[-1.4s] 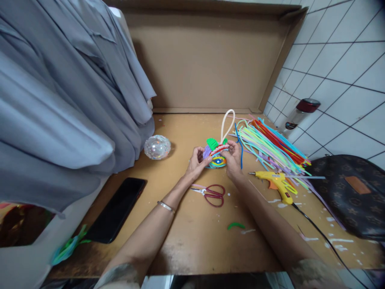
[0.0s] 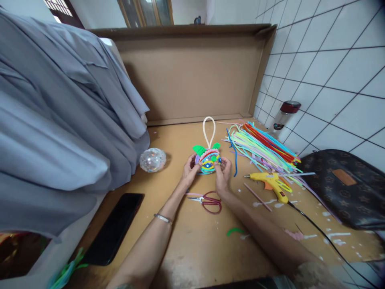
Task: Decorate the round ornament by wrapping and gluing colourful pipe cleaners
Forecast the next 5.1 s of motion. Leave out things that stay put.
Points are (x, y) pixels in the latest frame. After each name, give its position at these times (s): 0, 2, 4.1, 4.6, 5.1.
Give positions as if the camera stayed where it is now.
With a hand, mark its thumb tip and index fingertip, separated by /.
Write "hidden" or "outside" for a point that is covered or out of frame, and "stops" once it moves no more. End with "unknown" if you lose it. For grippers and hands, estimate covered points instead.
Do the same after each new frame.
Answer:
round pipe-cleaner ornament with green ears and loop: (208, 161) (208, 160) (209, 170) (207, 169) (207, 168)
yellow hot glue gun: (271, 182) (271, 182) (271, 182) (267, 180) (258, 168)
left hand: (202, 162)/(198, 155) (207, 165)/(199, 156) (215, 183)/(208, 164) (214, 180)/(205, 162) (212, 178)/(203, 161)
right hand: (216, 162)/(220, 159) (209, 161)/(220, 154) (217, 173)/(219, 162) (261, 184)/(275, 183) (252, 176)/(262, 171)

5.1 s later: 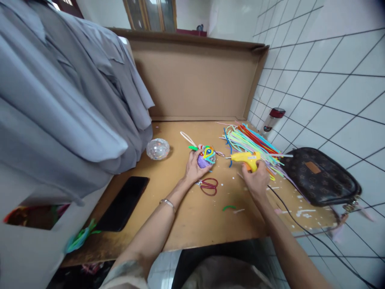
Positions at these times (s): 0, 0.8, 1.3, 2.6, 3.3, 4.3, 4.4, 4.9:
yellow hot glue gun: (249, 159) (225, 155) (223, 155) (223, 155) (260, 167) (274, 183) stops
left hand: (210, 167)/(204, 151) (210, 167)/(202, 149) (211, 167)/(203, 149) (211, 167)/(203, 149) (211, 167)/(204, 150) (213, 174)/(210, 156) stops
right hand: (244, 164)/(252, 162) (222, 160)/(227, 158) (221, 159)/(226, 159) (222, 160)/(226, 159) (254, 171)/(264, 173) (212, 152)/(215, 140) (212, 153)/(214, 141) (210, 157)/(211, 144)

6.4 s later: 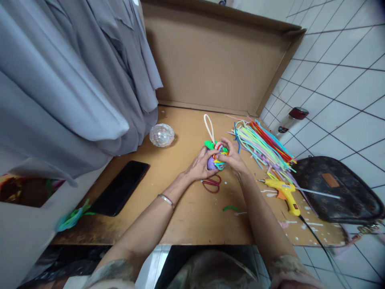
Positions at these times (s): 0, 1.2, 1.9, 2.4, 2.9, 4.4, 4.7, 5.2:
left hand: (219, 171)/(220, 152) (213, 154)/(206, 146) (215, 154)/(207, 146) (215, 154)/(207, 146) (215, 154)/(208, 145) (213, 164)/(209, 142) stops

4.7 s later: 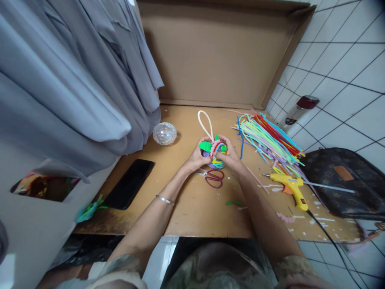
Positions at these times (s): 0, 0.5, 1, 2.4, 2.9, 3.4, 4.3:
left hand: (214, 160)/(211, 139) (214, 161)/(211, 140) (211, 161)/(210, 140) (212, 158)/(211, 146) (210, 158)/(211, 147) unknown

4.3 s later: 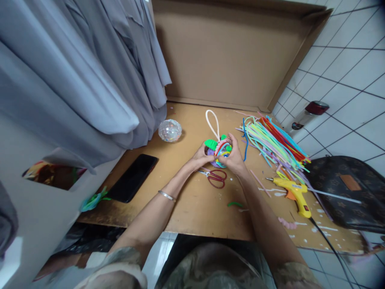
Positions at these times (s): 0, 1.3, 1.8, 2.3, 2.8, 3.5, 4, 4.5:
round pipe-cleaner ornament with green ears and loop: (219, 153) (221, 153) (223, 154) (221, 155) (221, 154) (222, 153) (221, 151) (228, 142)
left hand: (216, 158)/(215, 146) (215, 159)/(215, 147) (215, 158)/(216, 144) (211, 155)/(212, 147) (210, 154)/(210, 148) (212, 152)/(210, 146) (211, 149)/(210, 145) (219, 140)/(217, 136)
right hand: (216, 156)/(226, 133) (235, 141)/(234, 139) (242, 141)/(240, 147) (235, 145)/(235, 149) (239, 146)/(235, 148) (238, 147)/(235, 146) (238, 146)/(233, 149) (244, 138)/(238, 140)

